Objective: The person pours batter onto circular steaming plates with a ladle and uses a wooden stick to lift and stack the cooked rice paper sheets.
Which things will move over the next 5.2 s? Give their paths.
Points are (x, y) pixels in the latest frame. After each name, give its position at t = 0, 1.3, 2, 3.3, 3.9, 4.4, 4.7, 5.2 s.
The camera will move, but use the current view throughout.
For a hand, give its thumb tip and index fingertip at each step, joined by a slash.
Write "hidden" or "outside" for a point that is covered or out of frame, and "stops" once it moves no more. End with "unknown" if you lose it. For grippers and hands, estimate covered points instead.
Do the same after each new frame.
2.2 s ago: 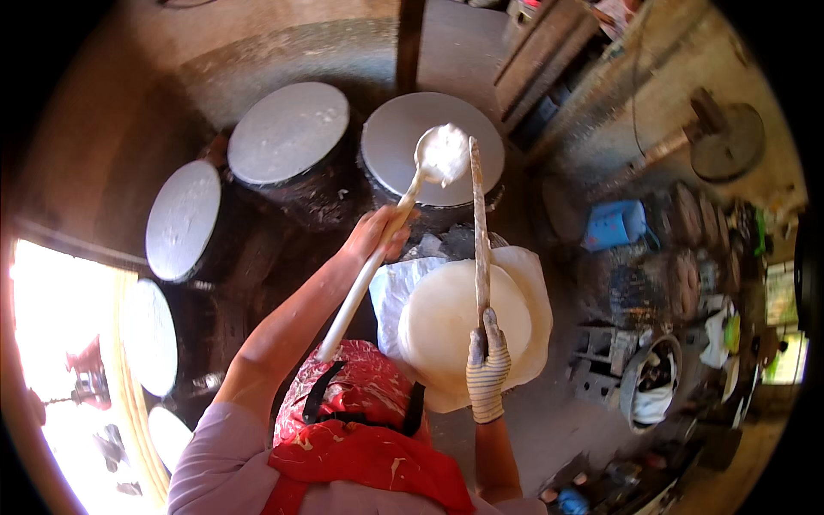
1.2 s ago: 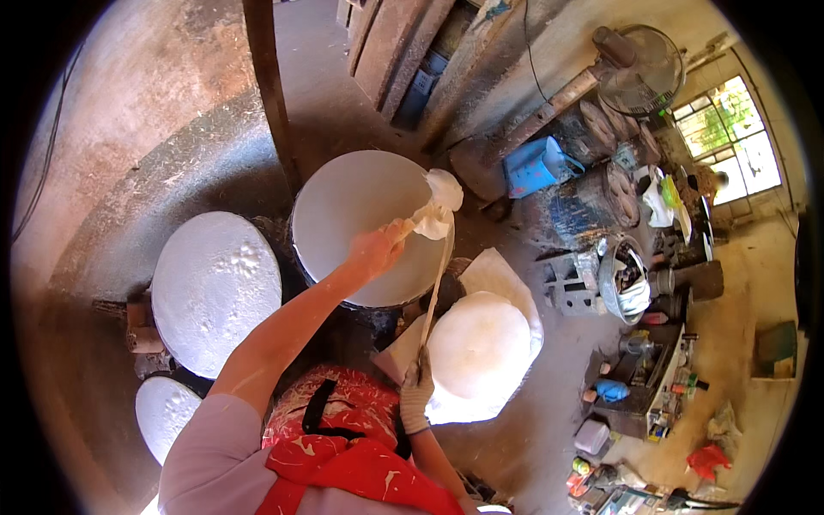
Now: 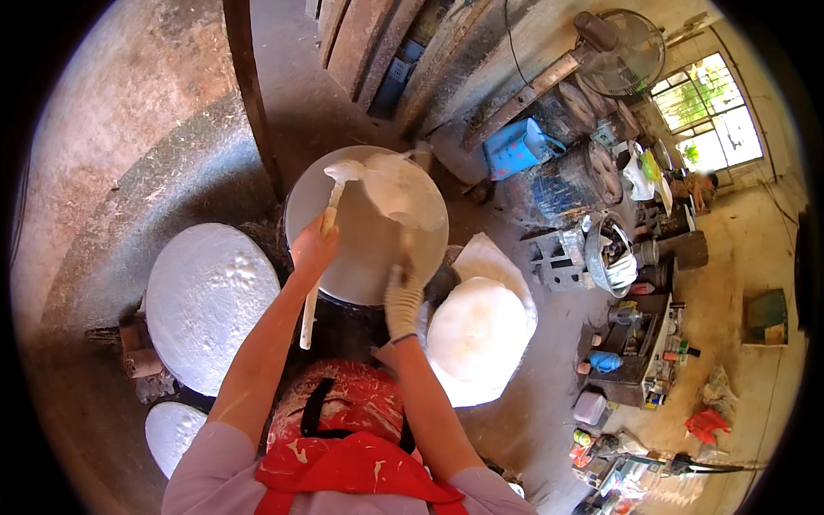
long-handled ladle: (327, 225) (297, 272) (294, 297) (296, 338) (298, 330) (278, 358) (291, 361) (321, 360)
flat wooden stick: (409, 232) (415, 192) (367, 205) (434, 239) (390, 277) (345, 318) (398, 319) (369, 324)
left hand: (338, 228)/(329, 216) (302, 269)/(306, 272) (293, 294)/(300, 290) (300, 332)/(303, 332) (296, 331)/(310, 320) (274, 358)/(290, 348) (290, 358)/(305, 350) (318, 360)/(328, 351)
right hand: (401, 267)/(410, 256) (429, 245)/(428, 235) (418, 238)/(413, 229) (458, 280)/(457, 269) (369, 355)/(376, 334) (345, 350)/(333, 341) (407, 354)/(393, 358) (402, 352)/(397, 367)

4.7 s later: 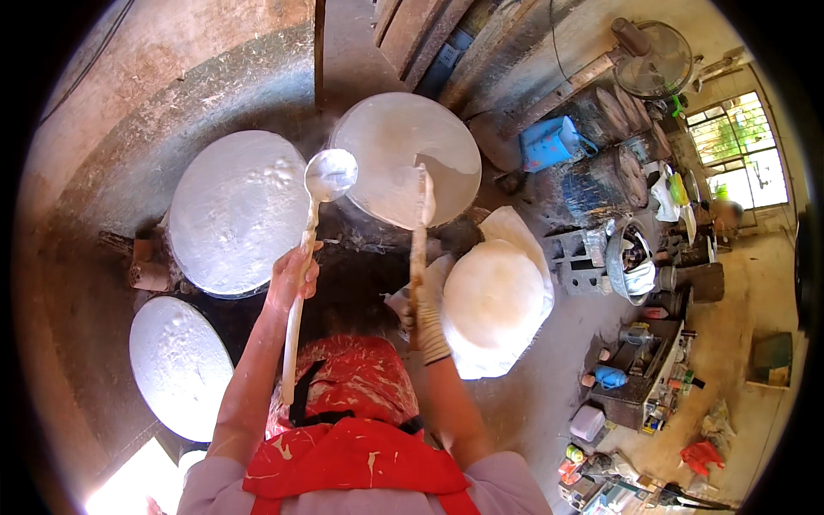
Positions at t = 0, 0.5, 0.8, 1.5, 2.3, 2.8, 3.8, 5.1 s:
long-handled ladle: (306, 251) (336, 259) (350, 269) (373, 284) (380, 288) (376, 267) (369, 226) (360, 293)
flat wooden stick: (418, 251) (388, 249) (438, 229) (424, 245) (468, 211) (483, 165) (438, 194) (396, 216)
left hand: (307, 244)/(322, 247) (333, 255)/(345, 254) (347, 263)/(359, 261) (370, 279)/(380, 274) (377, 290)/(386, 283) unknown
right hand: (421, 287)/(406, 293) (418, 282)/(409, 303) (467, 264)/(459, 287) (471, 268)/(474, 287) (495, 245)/(491, 265) (486, 226)/(492, 205) (467, 235)/(463, 221) (428, 260)/(427, 243)

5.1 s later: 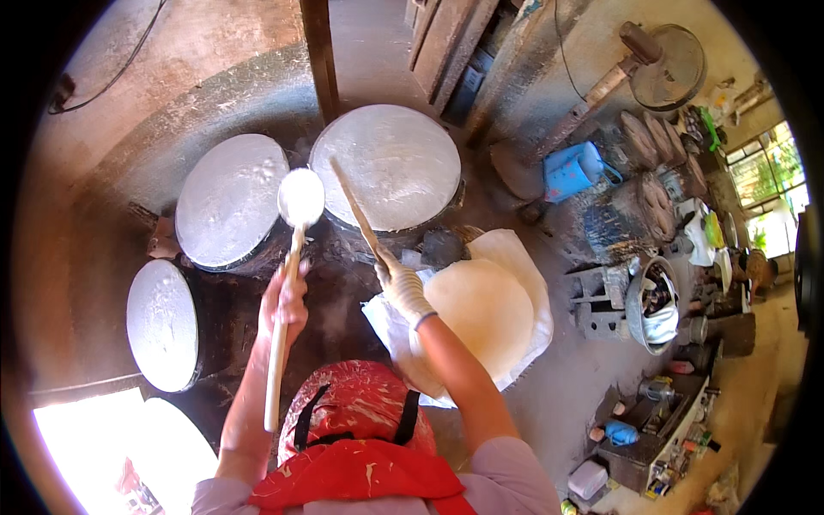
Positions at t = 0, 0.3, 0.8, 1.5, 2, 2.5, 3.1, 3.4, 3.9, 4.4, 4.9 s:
long-handled ladle: (291, 274) (303, 360) (294, 413) (333, 484) (332, 478) (334, 478) (327, 470) (332, 446) (357, 433) (340, 446) (324, 457)
flat wooden stick: (358, 216) (357, 245) (345, 211) (198, 480) (216, 499) (245, 498) (248, 501) (294, 507) (315, 444) (281, 456) (193, 482)
left hand: (280, 270)/(306, 265) (295, 355)/(316, 349) (285, 405)/(301, 396) (326, 483)/(333, 476) (326, 480)/(330, 471) (328, 478)/(330, 472) (321, 471)/(325, 462) (320, 445)/(325, 437) (341, 427)/(347, 422) (330, 443)/(339, 439) (313, 452)/(322, 451)
right hand: (387, 263)/(388, 246) (399, 281)/(400, 266) (338, 246)/(343, 236) (229, 475)/(225, 466) (235, 488)/(225, 479) (259, 487)/(251, 485) (262, 488)/(258, 485) (278, 487)/(277, 485) (315, 439)/(317, 441) (275, 454)/(268, 444) (212, 468)/(210, 459)

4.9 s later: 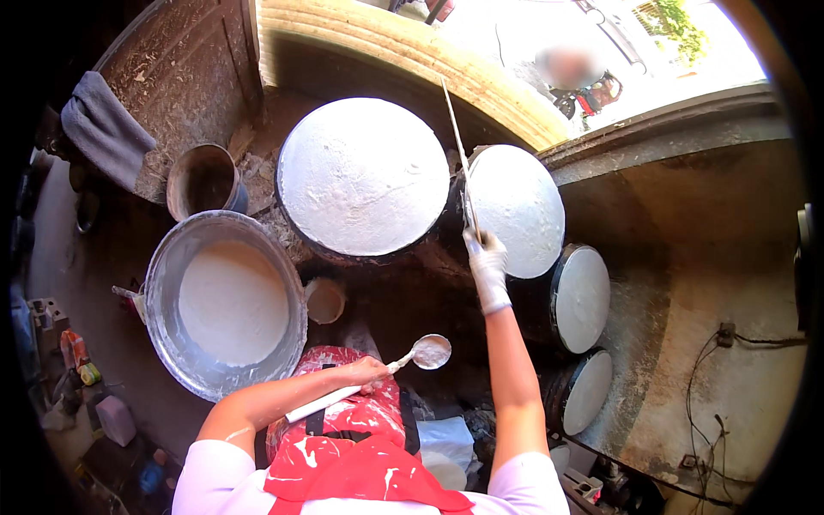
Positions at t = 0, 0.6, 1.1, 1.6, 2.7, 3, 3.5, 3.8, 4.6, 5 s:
long-handled ladle: (377, 376) (389, 353) (378, 360) (372, 359) (440, 371) (431, 374) (409, 369) (392, 355) (239, 346) (261, 339)
flat wooden stick: (462, 161) (452, 101) (456, 95) (482, 72) (522, 468) (404, 426) (444, 442) (507, 355) (305, 323) (262, 317)
round rice paper sheet: (363, 176) (359, 174) (354, 169) (343, 128) outside (446, 498) (460, 502) (460, 502) hidden hidden
left hand: (392, 371)/(387, 381) (403, 345)/(402, 358) (394, 355)/(394, 368) (382, 354)/(385, 366) (444, 366)/(440, 377) (439, 367)/(437, 380) (424, 366)/(418, 375) (401, 353)/(401, 364) (238, 337)/(244, 339) (257, 320)/(263, 325)
right hand: (468, 236)/(472, 238) (432, 173)/(435, 178) (431, 158)/(433, 164) (438, 136)/(440, 133) outside (379, 466)/(391, 467) (410, 464)/(413, 460) (472, 403)/(486, 394) (356, 361)/(350, 343) (293, 336)/(294, 337)

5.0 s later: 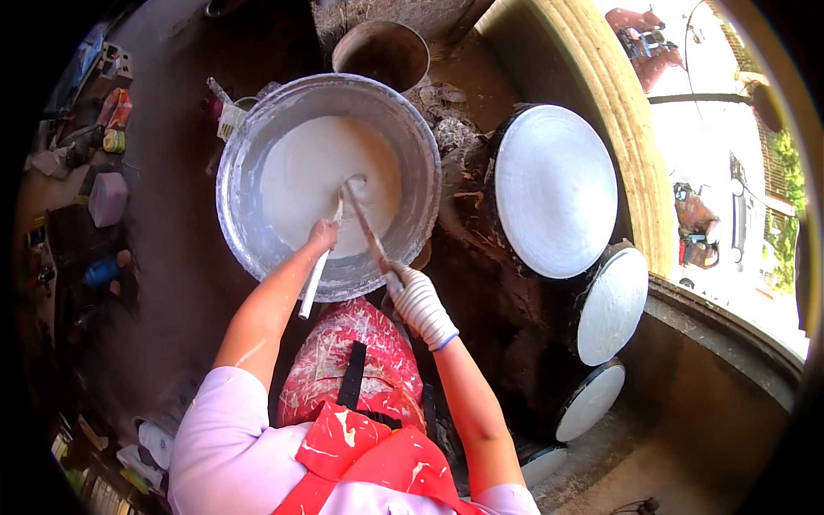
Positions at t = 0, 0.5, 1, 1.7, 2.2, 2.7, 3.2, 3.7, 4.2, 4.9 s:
long-handled ladle: (326, 242) (307, 252) (280, 226) (371, 275) (584, 269) (596, 239) (601, 203) (564, 181) (545, 166) (507, 176)
flat wooden stick: (371, 234) (407, 273) (427, 285) (547, 311) (592, 309) (577, 297) (580, 268) (600, 258) (581, 197) (586, 195)
left hand: (337, 222)/(338, 230) (315, 228)/(330, 235) (280, 204)/(294, 210) (380, 260)/(393, 262) (604, 267)/(603, 258) (591, 252)/(610, 232) (592, 215)/(611, 197) (573, 188)/(588, 164) (552, 175)/(562, 147) (525, 174)/(519, 153)
right hand: (389, 279)/(387, 279) (429, 378)/(445, 345) (422, 415)/(434, 384) (488, 407)/(507, 378) (550, 364)/(570, 351) (525, 348)/(547, 342) (531, 297)/(543, 293) (562, 275)/(569, 273) (548, 243)/(557, 235) (566, 251)/(568, 239)

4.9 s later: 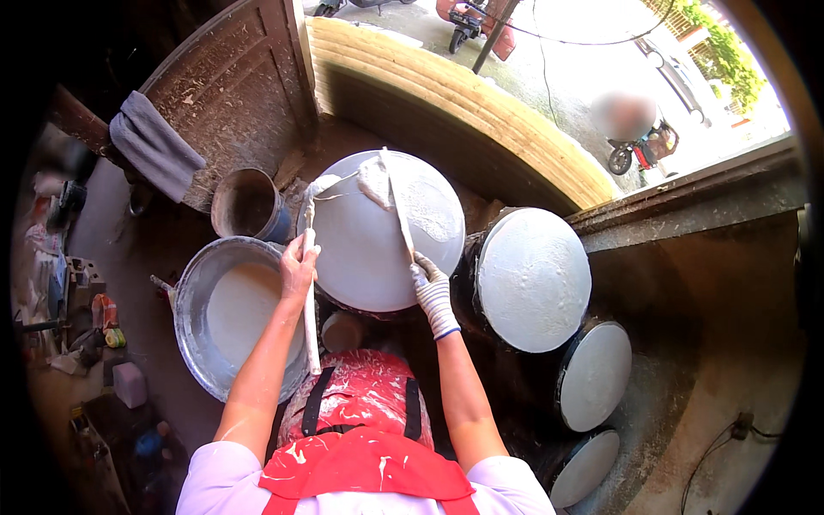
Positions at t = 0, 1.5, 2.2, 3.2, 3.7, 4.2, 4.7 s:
long-handled ladle: (309, 257) (283, 308) (286, 324) (282, 333) (253, 366) (271, 365) (304, 379)
flat wooden stick: (400, 212) (380, 194) (371, 222) (368, 280) (373, 323) (362, 315) (440, 290)
left hand: (317, 247)/(311, 234) (280, 298)/(282, 292) (289, 313)/(288, 303) (283, 334)/(292, 305) (252, 358)/(256, 347) (269, 361)/(276, 350) (300, 376)/(309, 361)
right hand: (412, 268)/(413, 256) (427, 217)/(422, 210) (433, 245)/(428, 239) (360, 349)/(370, 329) (372, 358)/(364, 353) (388, 364)/(382, 372) (461, 338)/(451, 347)

